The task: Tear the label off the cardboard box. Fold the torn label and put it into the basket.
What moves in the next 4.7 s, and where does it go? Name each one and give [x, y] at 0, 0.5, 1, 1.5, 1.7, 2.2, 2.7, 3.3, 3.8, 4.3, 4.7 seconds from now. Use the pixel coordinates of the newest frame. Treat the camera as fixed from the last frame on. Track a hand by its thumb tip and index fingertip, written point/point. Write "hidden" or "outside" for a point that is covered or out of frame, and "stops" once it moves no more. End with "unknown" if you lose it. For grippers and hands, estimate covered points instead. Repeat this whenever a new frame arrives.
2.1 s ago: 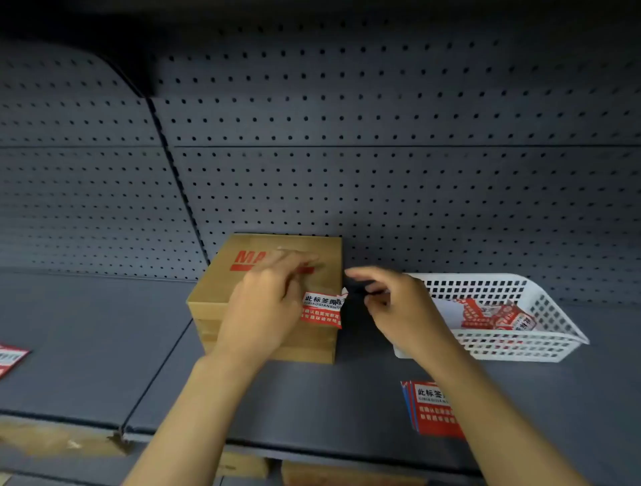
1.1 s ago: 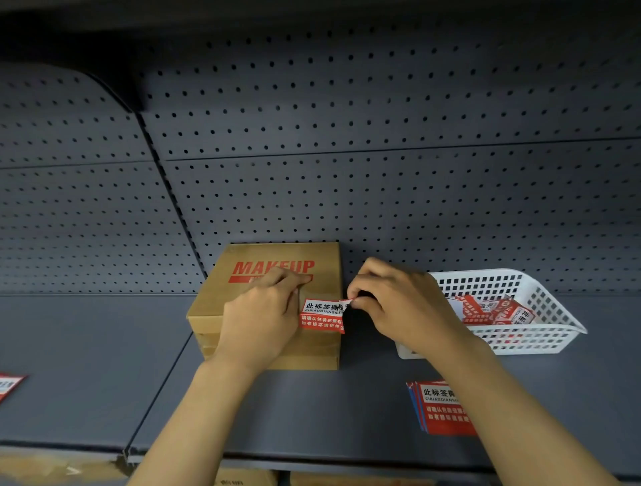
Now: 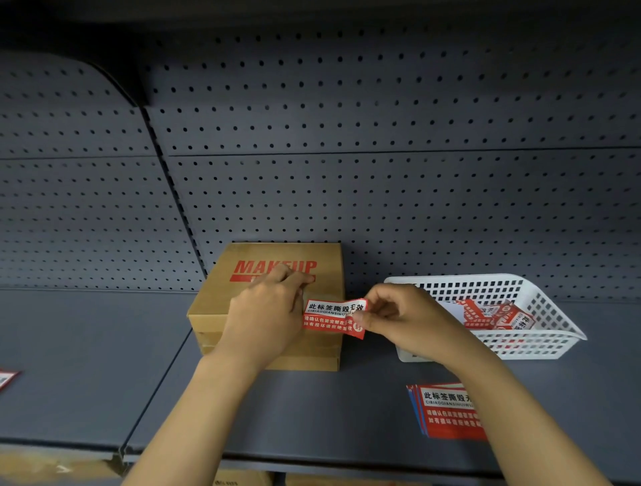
red and white label (worn): [335, 317] [335, 315] [332, 320] [313, 325] [308, 298] [337, 267] [365, 248] [376, 229] [357, 230] [379, 244] [394, 237]
left hand: [304, 285]/[311, 274] [305, 286]/[310, 275] [302, 284]/[312, 269] [289, 287]/[305, 266] [302, 282]/[305, 272] [309, 259]/[327, 271] [341, 229]/[358, 246] [357, 228]/[387, 222] [377, 259]/[379, 223] [379, 255]/[396, 228] [384, 251]/[373, 208]
right hand: [351, 314]/[360, 319] [350, 312]/[362, 314] [347, 311]/[363, 333] [318, 313]/[339, 328] [321, 285]/[344, 308] [358, 248]/[360, 274] [379, 243]/[371, 237] [407, 217]/[401, 215] [361, 229]/[344, 231] [368, 245]/[386, 214] [412, 225]/[402, 238]

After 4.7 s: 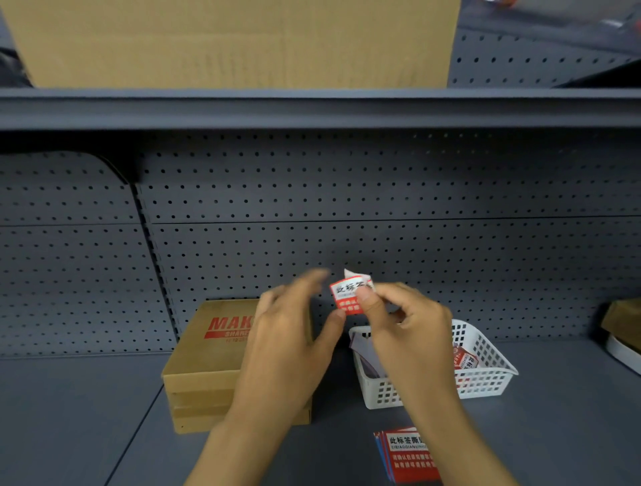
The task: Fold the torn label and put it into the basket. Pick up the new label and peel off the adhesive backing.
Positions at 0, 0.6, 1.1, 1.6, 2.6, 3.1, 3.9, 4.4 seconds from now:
red and white label (worn): [352, 294] [370, 301] [427, 319] [414, 365] stops
red and white label (new): [411, 456] [411, 456] [411, 456] [411, 456] [411, 456] [418, 450] [455, 367] [453, 326]
left hand: [341, 307]/[332, 272] [362, 303]/[366, 294] [410, 310]/[419, 286] [381, 312]/[405, 298] [392, 414]/[403, 398] [407, 468]/[385, 417] [414, 362]/[437, 379] [475, 338]/[483, 339]
right hand: [362, 286]/[356, 296] [383, 294]/[383, 292] [443, 310]/[442, 281] [431, 312]/[421, 312] [438, 418]/[428, 398] [434, 469]/[437, 434] [481, 339]/[480, 334] [490, 340]/[473, 327]

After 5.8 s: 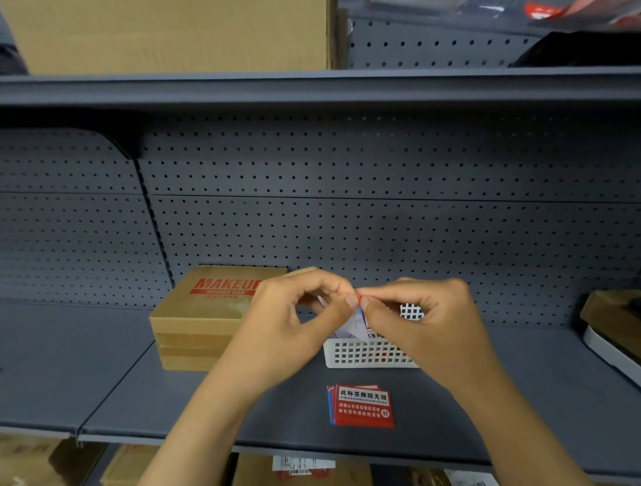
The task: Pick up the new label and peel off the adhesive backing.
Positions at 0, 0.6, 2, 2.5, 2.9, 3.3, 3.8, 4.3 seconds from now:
red and white label (new): [353, 316] [344, 316] [337, 319] [335, 324] [331, 281] [313, 298] [304, 312] [304, 315]
left hand: [351, 296]/[356, 305] [344, 296]/[348, 301] [333, 300]/[338, 305] [335, 310]/[336, 314] [352, 312]/[340, 281] [312, 271]/[310, 232] [332, 301]/[323, 228] [322, 297]/[331, 281]
right hand: [368, 304]/[352, 293] [358, 308]/[347, 285] [350, 303]/[335, 285] [347, 308]/[344, 315] [350, 270]/[343, 263] [343, 286]/[345, 293] [334, 287]/[325, 289] [337, 293]/[325, 304]

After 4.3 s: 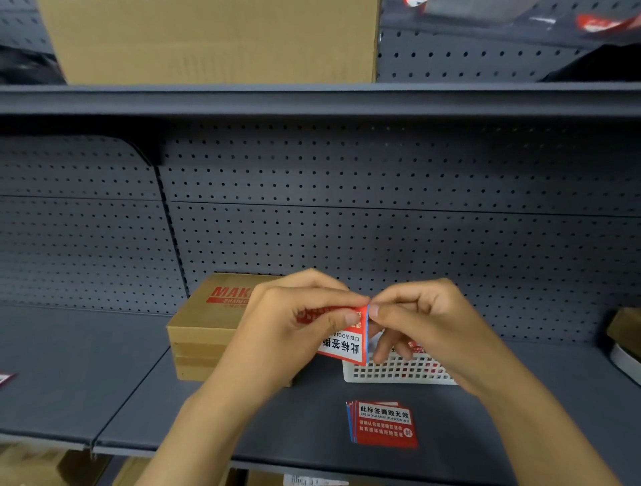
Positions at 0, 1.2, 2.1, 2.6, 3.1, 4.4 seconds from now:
red and white label (new): [340, 334] [331, 299] [324, 330] [330, 308] [340, 289] [316, 296]
left hand: [357, 314]/[366, 297] [334, 298]/[334, 294] [328, 296]/[331, 303] [323, 281]/[328, 296] [305, 291]/[327, 287] [315, 286]/[327, 290]
right hand: [370, 309]/[359, 321] [343, 296]/[334, 303] [340, 304]/[338, 312] [348, 290]/[340, 289] [359, 290]/[347, 285] [335, 289]/[323, 287]

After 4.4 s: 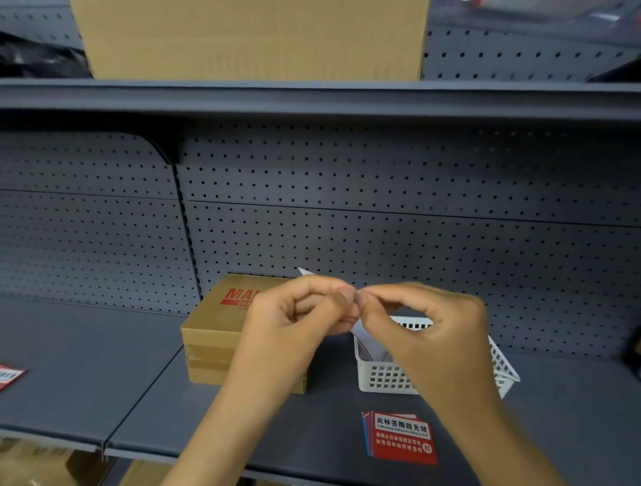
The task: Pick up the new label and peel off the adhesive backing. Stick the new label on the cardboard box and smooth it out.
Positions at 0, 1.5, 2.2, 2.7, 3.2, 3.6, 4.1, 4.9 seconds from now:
red and white label (new): [346, 306] [373, 339] [344, 311] [339, 324] [391, 309] [493, 285] [529, 262] [442, 279]
white label backing paper: hidden hidden hidden hidden [350, 322] [380, 302] [418, 330] [392, 347]
left hand: [344, 295]/[356, 300] [369, 336]/[369, 347] [356, 324]/[367, 330] [357, 342]/[366, 351] [319, 329]/[319, 336] [336, 309]/[339, 325] [387, 326]/[375, 346] [414, 292]/[430, 277]
right hand: [367, 299]/[353, 297] [382, 327]/[369, 329] [375, 321]/[363, 320] [363, 342]/[355, 340] [421, 300]/[410, 300] [533, 275]/[523, 275] [563, 270]/[551, 272] [435, 287]/[421, 280]

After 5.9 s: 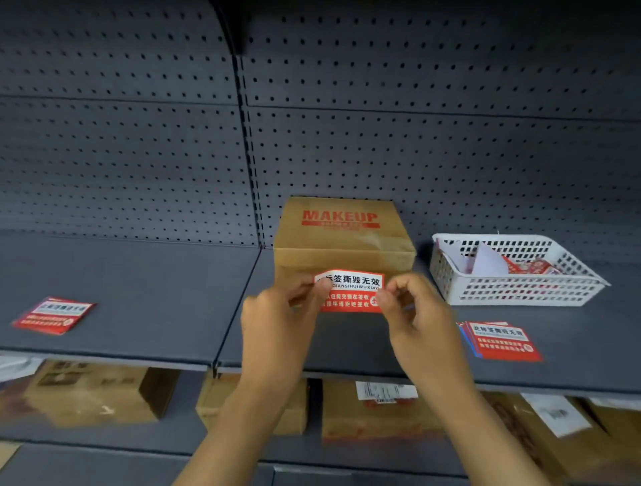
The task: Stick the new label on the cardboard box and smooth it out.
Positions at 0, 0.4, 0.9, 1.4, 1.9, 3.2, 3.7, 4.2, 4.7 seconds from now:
red and white label (new): [350, 292] [343, 299] [339, 283] stops
left hand: [331, 280]/[327, 278] [322, 296]/[310, 293] [322, 275]/[302, 279] [326, 268]/[302, 275] [307, 263]/[288, 254] [314, 279]/[305, 237] [314, 286]/[305, 237] [322, 288]/[306, 238] [327, 292]/[305, 238]
right hand: [379, 292]/[383, 301] [368, 302]/[372, 307] [363, 283]/[366, 291] [361, 279]/[365, 287] [360, 280]/[387, 279] [352, 270]/[400, 238] [354, 275]/[399, 238] [342, 289]/[390, 240] [333, 292]/[385, 240]

